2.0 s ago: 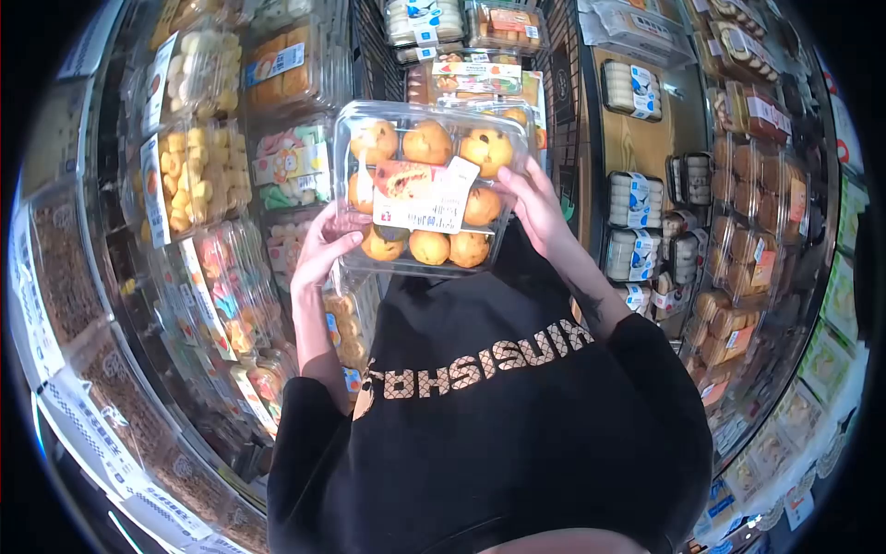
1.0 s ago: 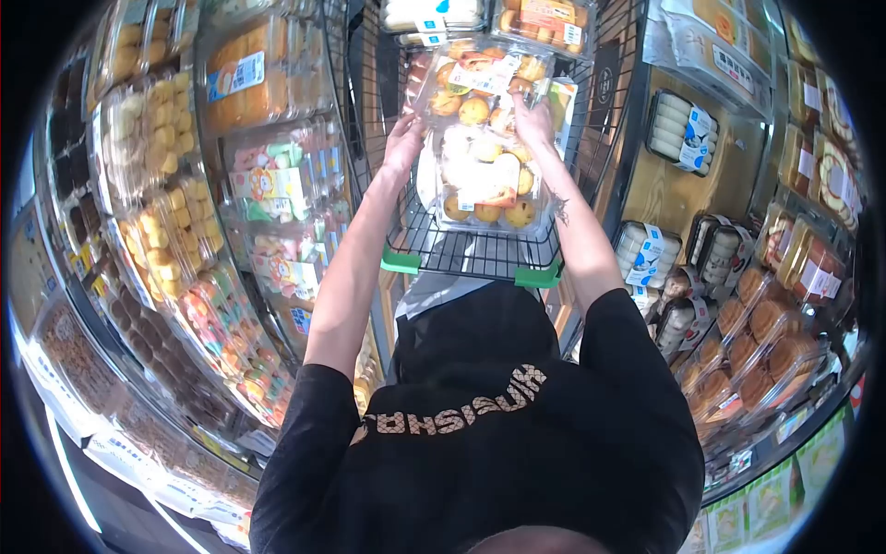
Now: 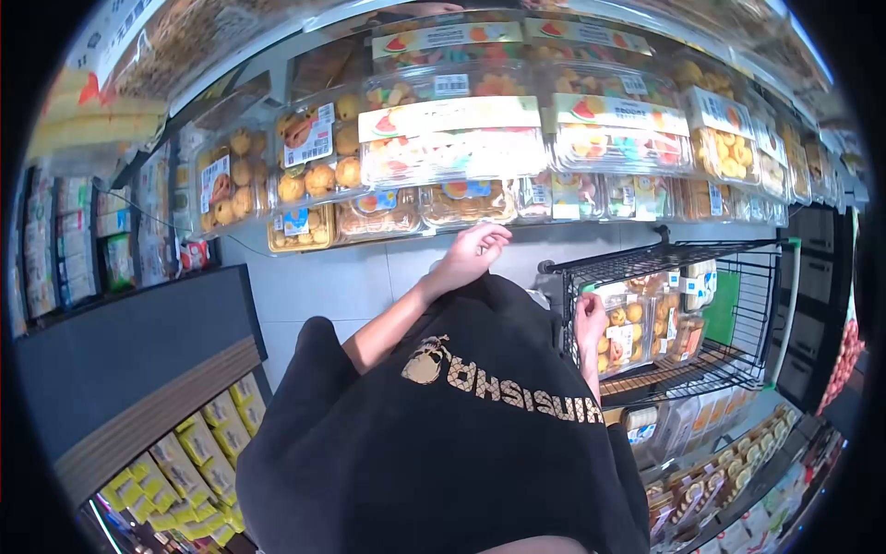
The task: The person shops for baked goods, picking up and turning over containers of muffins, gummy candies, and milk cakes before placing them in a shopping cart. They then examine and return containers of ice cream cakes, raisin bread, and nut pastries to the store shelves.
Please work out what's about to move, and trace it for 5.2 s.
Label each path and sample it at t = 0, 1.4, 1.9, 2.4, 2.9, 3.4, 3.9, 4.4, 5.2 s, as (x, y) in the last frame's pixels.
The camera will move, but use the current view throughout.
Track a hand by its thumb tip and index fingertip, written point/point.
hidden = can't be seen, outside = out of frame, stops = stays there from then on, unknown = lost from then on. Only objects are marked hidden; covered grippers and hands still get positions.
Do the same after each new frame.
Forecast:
clear box of colorful gummy candies: (450, 136) (475, 214) (470, 286) (583, 340) (651, 347) (670, 291) (669, 284) (681, 284) (681, 284)
left hand: (501, 244)/(508, 236) (385, 210)/(379, 154) (438, 235)/(452, 193) (580, 318)/(586, 293) (648, 327)/(641, 329) (666, 298)/(662, 297) (666, 291)/(660, 293) (662, 297)/(662, 299) (686, 111)/(675, 83)
right hand: (582, 300)/(583, 297) (519, 277)/(548, 242) (537, 351)/(559, 352) (597, 388)/(611, 379) (674, 377)/(673, 375) (691, 300)/(688, 302) (684, 289)/(687, 296) (690, 296)/(695, 305) (729, 184)/(720, 187)

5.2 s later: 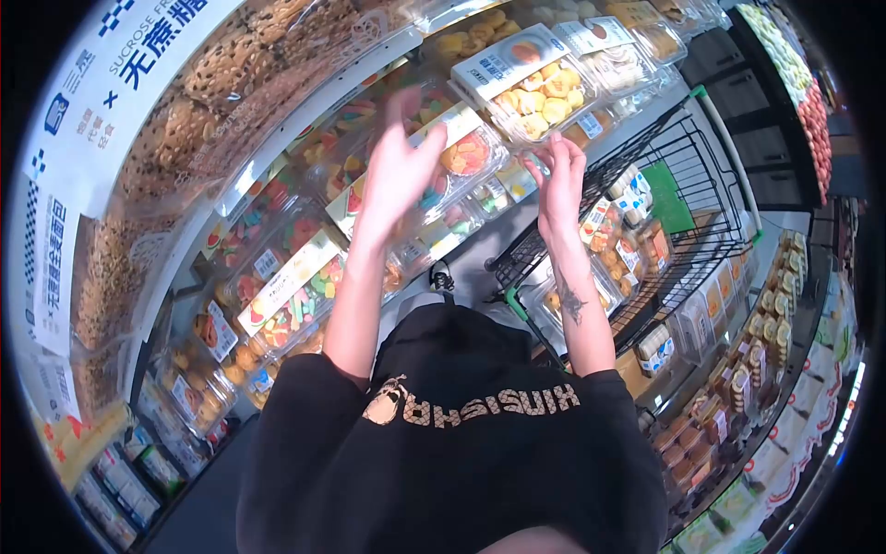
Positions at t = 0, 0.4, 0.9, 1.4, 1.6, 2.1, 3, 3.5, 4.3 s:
box of yellow milk cakes with blue label: (521, 80) (519, 77) (558, 144) (622, 254) (617, 272) (606, 310) (653, 314) (637, 315) (639, 324)
left hand: (440, 124)/(417, 96) (454, 50)/(431, 45) (513, 113)/(479, 64) (608, 235)/(604, 206) (616, 238)/(623, 227) (684, 287)/(672, 267) (667, 297)/(694, 257) (641, 286)/(644, 248) (648, 237)/(657, 240)
right hand: (558, 137)/(557, 139) (556, 124)/(558, 132) (603, 227)/(601, 217) (586, 355)/(627, 317) (643, 388)/(630, 328) (577, 382)/(593, 345) (622, 356)/(657, 342) (626, 371)/(631, 339) (610, 396)/(610, 355)

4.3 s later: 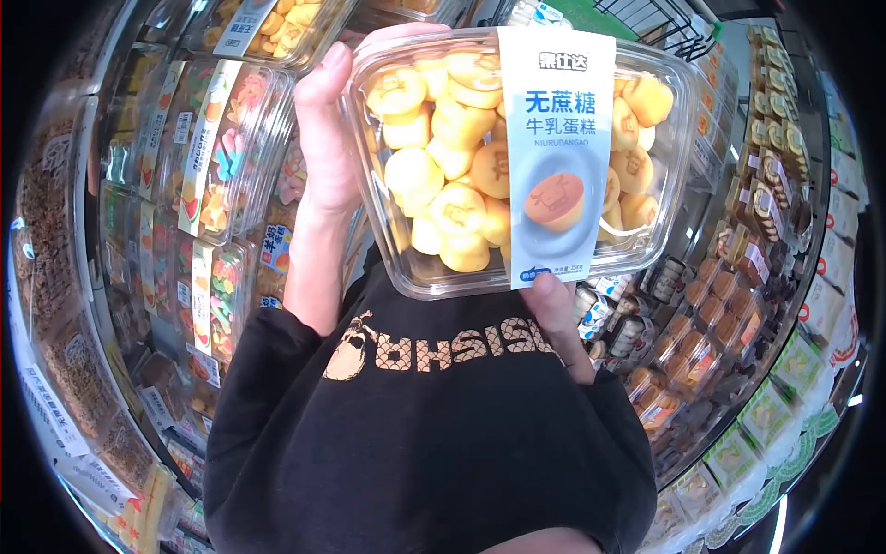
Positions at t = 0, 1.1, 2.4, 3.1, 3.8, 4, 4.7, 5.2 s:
box of yellow milk cakes with blue label: (523, 161) (540, 146) (540, 148) (534, 147) (557, 166) (551, 176) (549, 165) (551, 160)
left hand: (326, 38)/(433, 28) (380, 14)/(460, 26) (394, 22)/(461, 41) (383, 32)/(453, 35) (426, 81)/(499, 52) (444, 117)/(517, 67) (482, 125)/(516, 63) (469, 99)/(508, 51)
right hand: (531, 283)/(526, 218) (532, 269)/(538, 211) (546, 248)/(546, 200) (533, 248)/(544, 198) (559, 261)/(546, 187) (558, 262)/(548, 189) (562, 256)/(543, 180) (561, 250)/(546, 178)

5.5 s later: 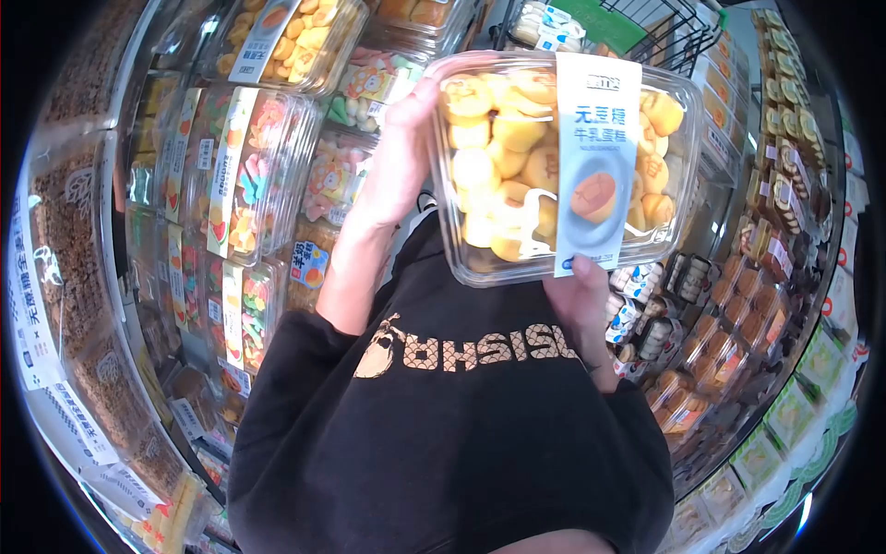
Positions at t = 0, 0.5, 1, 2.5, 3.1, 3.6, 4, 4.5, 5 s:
box of yellow milk cakes with blue label: (565, 166) (551, 170) (452, 257) (551, 190) (581, 98) (571, 91) (563, 99) stops
left hand: (430, 76)/(482, 59) (460, 117)/(456, 71) (474, 179)/(512, 124) (533, 167)/(528, 180) (584, 89)/(576, 96) (568, 116)/(556, 121) (531, 221)/(530, 206) (509, 236)/(520, 228) (500, 249)/(522, 239)
right hand: (574, 262)/(574, 201) (560, 268)/(567, 213) (535, 295)/(588, 262) (611, 211)/(604, 204) (633, 110)/(626, 112) (619, 99)/(618, 100) (624, 215)/(641, 197) (547, 258)/(556, 249) (543, 268)/(552, 254)

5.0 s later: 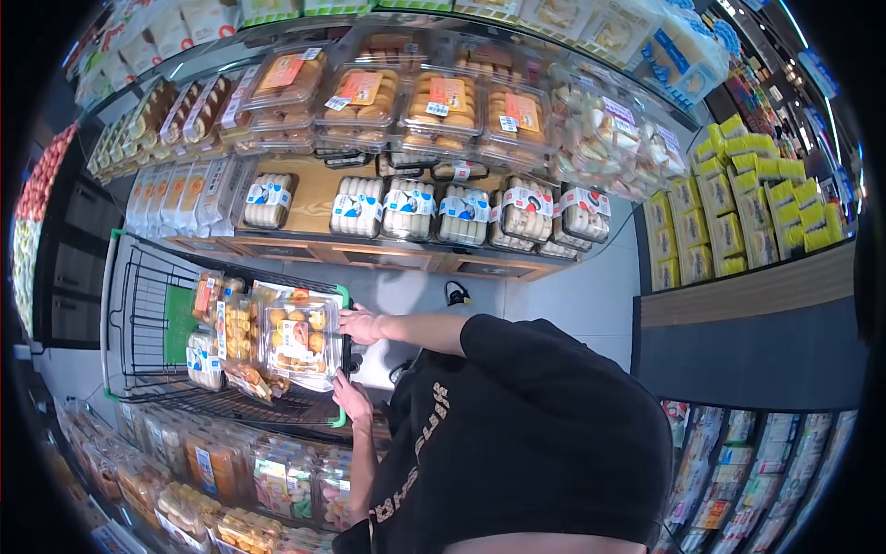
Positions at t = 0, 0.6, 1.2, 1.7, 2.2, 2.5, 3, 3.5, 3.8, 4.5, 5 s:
box of ice cream cakes with purple label: (598, 136) (598, 136) (590, 135) (585, 139) (546, 173) (549, 213) (544, 207) (547, 216) (545, 213) (533, 211) (491, 226)
left hand: (353, 383)/(337, 368) (381, 340)/(360, 336) (606, 127)/(591, 119) (591, 127)/(575, 118) (562, 158)/(520, 136) (555, 153)/(518, 129) (538, 134)/(535, 126) (533, 162)/(517, 144) (551, 181)/(536, 163) (540, 189)/(521, 168) (446, 175)/(450, 177)
right hand: (354, 341)/(341, 336) (561, 187)/(564, 180) (631, 168)/(637, 163) (628, 170)/(635, 161) (600, 177)/(589, 155) (592, 191)/(596, 143) (587, 202)/(616, 196) (579, 181)/(603, 167) (571, 181)/(591, 165) (559, 188)/(577, 157) (555, 211)/(525, 199)

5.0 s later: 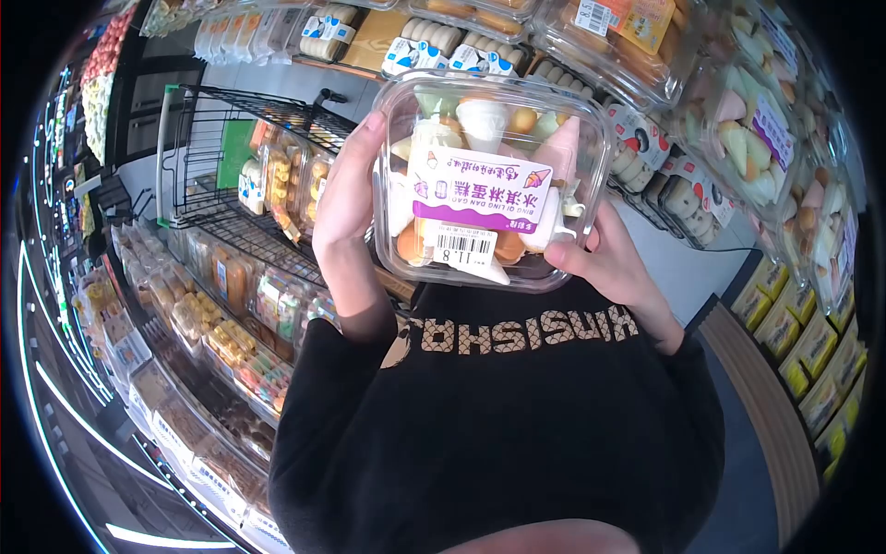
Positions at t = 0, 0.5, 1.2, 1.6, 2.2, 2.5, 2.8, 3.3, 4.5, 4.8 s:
box of ice cream cakes with purple label: (487, 183) (464, 180) (470, 179) (462, 168) (258, 183) (241, 220) (255, 220) (264, 211) (533, 297) hidden
left hand: (369, 115)/(410, 101) (366, 129)/(401, 97) (368, 125)/(399, 89) (436, 147)/(427, 91) (344, 201)/(345, 163) (281, 237)/(294, 224) (295, 234)/(307, 229) (300, 228)/(307, 224) (826, 257)/(836, 227) (837, 264)/(831, 226)
right hand: (547, 252)/(546, 176) (530, 244)/(532, 173) (527, 244)/(539, 158) (548, 190)/(536, 152) (409, 138)/(414, 120) (295, 199)/(317, 171) (295, 198)/(305, 204) (306, 192)/(321, 175) (832, 335)/(833, 328) (834, 312)/(831, 305)

